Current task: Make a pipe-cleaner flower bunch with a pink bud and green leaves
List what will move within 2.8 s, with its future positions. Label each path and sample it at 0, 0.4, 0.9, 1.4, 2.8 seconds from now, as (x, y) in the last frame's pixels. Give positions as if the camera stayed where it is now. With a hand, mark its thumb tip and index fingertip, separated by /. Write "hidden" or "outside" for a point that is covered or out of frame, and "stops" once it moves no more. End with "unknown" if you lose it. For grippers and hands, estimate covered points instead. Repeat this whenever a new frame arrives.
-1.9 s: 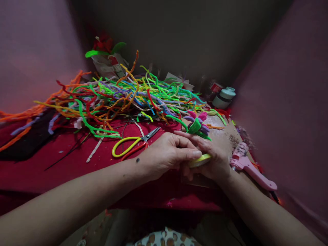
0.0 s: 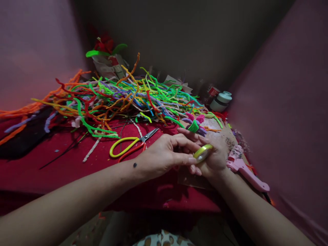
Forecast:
yellow tape roll: (203, 153) (208, 154) (207, 159) (203, 154) (192, 158)
left hand: (202, 161)/(209, 157) (201, 161)/(209, 159) (202, 166)/(205, 166) (198, 159)/(203, 154) (185, 166)/(180, 164)
right hand: (199, 139)/(179, 130) (204, 142)/(185, 129) (203, 147)/(184, 132) (203, 138)/(188, 130) (191, 156)/(185, 160)

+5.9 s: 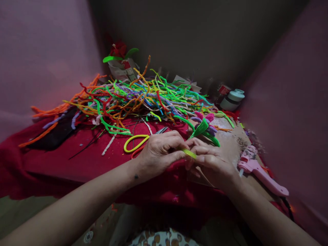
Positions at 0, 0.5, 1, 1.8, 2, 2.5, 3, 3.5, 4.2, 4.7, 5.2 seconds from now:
left hand: (190, 154)/(190, 155) (187, 151)/(189, 152) (188, 151)/(188, 153) (187, 149)/(186, 152) stops

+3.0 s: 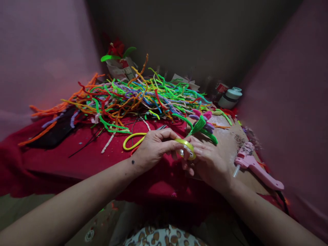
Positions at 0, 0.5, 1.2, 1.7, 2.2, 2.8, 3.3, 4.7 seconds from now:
right hand: (192, 152)/(187, 160) (196, 163)/(189, 163) (193, 152)/(187, 160) (194, 158)/(191, 164) (194, 153)/(184, 155) (195, 162)/(188, 163) (192, 155)/(186, 160) (182, 156)/(182, 157)

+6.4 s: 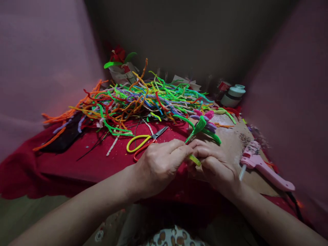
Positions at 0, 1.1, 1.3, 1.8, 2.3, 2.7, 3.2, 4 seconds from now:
yellow tape roll: (194, 160) (195, 157) (195, 156) (197, 159) (188, 147) (188, 153) (186, 146) (189, 145)
left hand: (186, 158)/(195, 151) (186, 155)/(195, 149) (186, 156)/(195, 150) (190, 157)/(198, 151) (186, 145)/(190, 139) (184, 148)/(189, 148) (178, 143)/(179, 149) (184, 156)/(181, 153)
right hand: (199, 161)/(193, 169) (197, 159)/(192, 166) (199, 161)/(194, 169) (202, 162)/(192, 167) (193, 158)/(185, 162) (187, 159)/(188, 167) (188, 157)/(186, 158) (190, 155)/(184, 153)

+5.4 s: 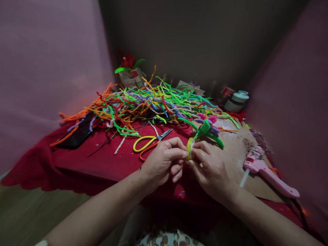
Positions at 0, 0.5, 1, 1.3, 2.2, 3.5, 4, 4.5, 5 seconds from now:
left hand: (189, 154)/(183, 153) (187, 154)/(186, 152) (187, 154)/(188, 158) (184, 150)/(183, 156) (189, 159)/(188, 155) (188, 159)/(186, 157) (188, 157)/(187, 157) (188, 158)/(187, 158) (187, 161)/(184, 159)
right hand: (191, 159)/(188, 161) (188, 159)/(188, 161) (189, 163)/(187, 164) (189, 161)/(189, 164) (190, 163)/(188, 163) (189, 163)/(184, 162) (189, 163)/(184, 161) (188, 163)/(183, 162) (187, 165)/(183, 164)

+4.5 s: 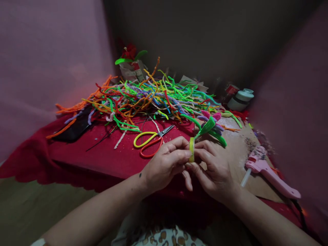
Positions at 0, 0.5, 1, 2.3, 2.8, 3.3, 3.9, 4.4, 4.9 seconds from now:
yellow tape roll: (192, 150) (190, 151) (190, 149) (189, 151) (189, 156) (193, 158) (195, 160) stops
left hand: (193, 156)/(191, 156) (190, 159)/(188, 157) (190, 158)/(193, 156) (181, 148)/(185, 149) (185, 156)/(190, 156) (189, 155)/(193, 156) stops
right hand: (192, 162)/(187, 160) (190, 163)/(186, 162) (190, 163)/(187, 162) (190, 166)/(189, 165) (190, 159)/(189, 166) (196, 162)/(191, 169) (198, 162)/(191, 170) (197, 163)/(197, 173) (198, 163)/(191, 170)

